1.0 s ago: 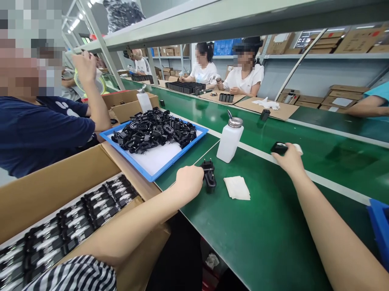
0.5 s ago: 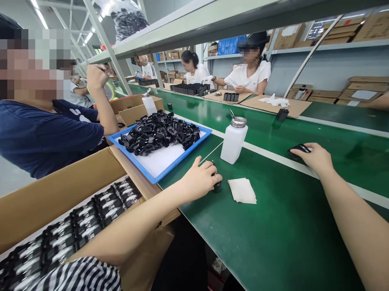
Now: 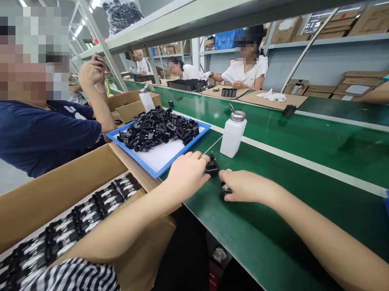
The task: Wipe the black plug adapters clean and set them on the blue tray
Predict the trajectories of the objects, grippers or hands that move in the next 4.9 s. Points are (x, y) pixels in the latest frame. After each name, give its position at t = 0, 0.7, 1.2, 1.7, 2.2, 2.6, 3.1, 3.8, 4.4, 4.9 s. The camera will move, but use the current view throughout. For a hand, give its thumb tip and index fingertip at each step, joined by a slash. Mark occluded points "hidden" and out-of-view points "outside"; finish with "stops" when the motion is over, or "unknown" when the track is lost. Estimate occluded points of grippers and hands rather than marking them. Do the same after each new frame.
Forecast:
black plug adapter: (226, 191) (225, 194) (225, 195) (225, 194) (225, 194) (225, 194) (225, 194) (218, 186) (219, 186) (222, 183)
white wiping cloth: (239, 179) (234, 175) (228, 185) (247, 187) stops
black pronged adapter cap: hidden hidden hidden hidden hidden (178, 125) (227, 177) (219, 181) (219, 182) (222, 180)
left hand: (208, 178)/(208, 164) (225, 204)/(221, 191) (225, 203)/(221, 192) (176, 171)/(177, 167) (175, 132)/(175, 136) (183, 124)/(178, 123) (226, 173)/(227, 171) (219, 193)/(217, 178) (219, 191)/(219, 179) (218, 191)/(213, 187)
right hand: (229, 197)/(226, 185) (234, 176)/(233, 172) (232, 188)/(230, 193) (253, 169)/(248, 162) (249, 169)/(244, 164) (239, 166)/(234, 161) (230, 181)/(224, 173) (223, 184)/(222, 180) (225, 188)/(222, 183) (225, 187)/(225, 184)

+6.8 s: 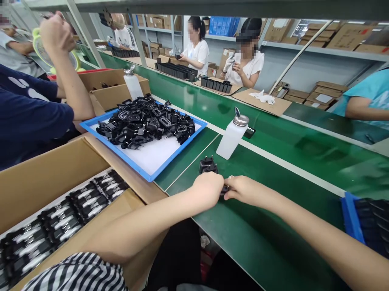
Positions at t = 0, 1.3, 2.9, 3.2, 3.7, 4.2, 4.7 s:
black plug adapter: (249, 133) (249, 133) (249, 133) (249, 133) (331, 170) (211, 172) (217, 177)
white wiping cloth: (250, 196) (250, 196) (250, 196) (250, 196) (250, 196) (245, 189) (241, 182)

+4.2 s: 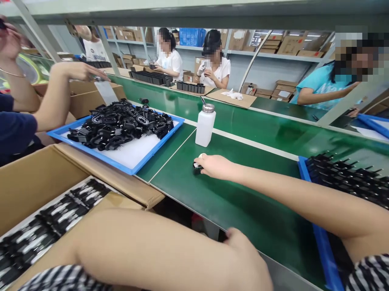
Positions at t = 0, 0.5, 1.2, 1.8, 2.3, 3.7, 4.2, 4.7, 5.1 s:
white wiping cloth: (219, 164) (218, 162) (203, 164) (215, 171) (232, 174) stops
left hand: outside (200, 177)/(195, 163) (200, 174)/(196, 171) (200, 175)/(197, 171) (161, 139)/(157, 133) (199, 175)/(200, 161) (200, 172)/(200, 163) (199, 175)/(196, 167) (197, 173)/(195, 167)
right hand: (204, 172)/(198, 164) (220, 159)/(219, 159) (214, 162)/(199, 163) (222, 170)/(208, 170) (242, 164)/(239, 157) (202, 172)/(199, 162) (205, 170)/(202, 164) stops

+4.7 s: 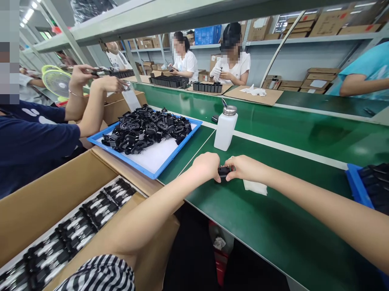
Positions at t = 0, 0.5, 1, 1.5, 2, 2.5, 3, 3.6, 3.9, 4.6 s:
black plug adapter: (224, 172) (224, 172) outside hidden hidden hidden hidden hidden hidden hidden
blue tray with rows of adapters: (370, 186) (370, 186) (370, 186) (370, 186) outside hidden outside outside outside outside
black pronged adapter cap: (224, 169) (224, 169) (344, 135) hidden hidden hidden hidden hidden hidden hidden
left hand: (219, 182)/(216, 174) (217, 180)/(215, 173) (235, 189)/(225, 178) (273, 209)/(257, 204) outside (337, 243)/(350, 222) (384, 201)/(357, 197) outside/(337, 281) (366, 220)/(337, 209) (372, 213)/(341, 203)
right hand: (226, 178)/(224, 173) (226, 177)/(224, 172) outside unknown

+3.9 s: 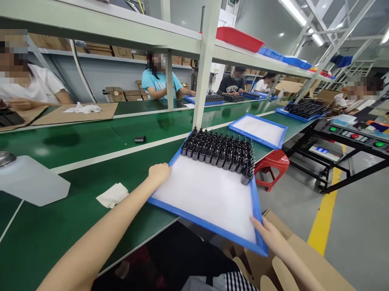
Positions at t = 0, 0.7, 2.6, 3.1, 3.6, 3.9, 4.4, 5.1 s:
black plug adapter: (140, 140) (140, 140) (167, 127) (92, 190) (61, 228) (71, 226) (75, 228) (98, 216)
white wiping cloth: (112, 195) (112, 195) (112, 195) (112, 195) (111, 200) (83, 200) (76, 221) (113, 198)
blue tray with rows of adapters: (210, 182) (208, 173) (174, 158) stops
left hand: (171, 167)/(166, 170) (174, 160)/(169, 164) (171, 134)/(173, 131) (96, 200)/(113, 194) (91, 229)/(76, 214) (90, 227)/(86, 218) (89, 229)/(85, 224) outside
right hand: (253, 213)/(249, 215) (241, 180)/(239, 185) unknown

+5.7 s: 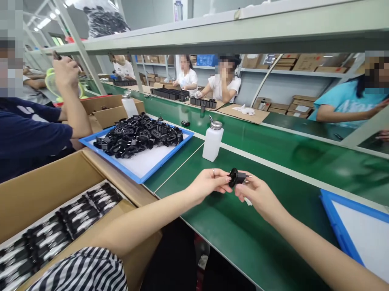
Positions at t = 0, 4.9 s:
left hand: (227, 176)/(230, 178) (211, 177)/(211, 175)

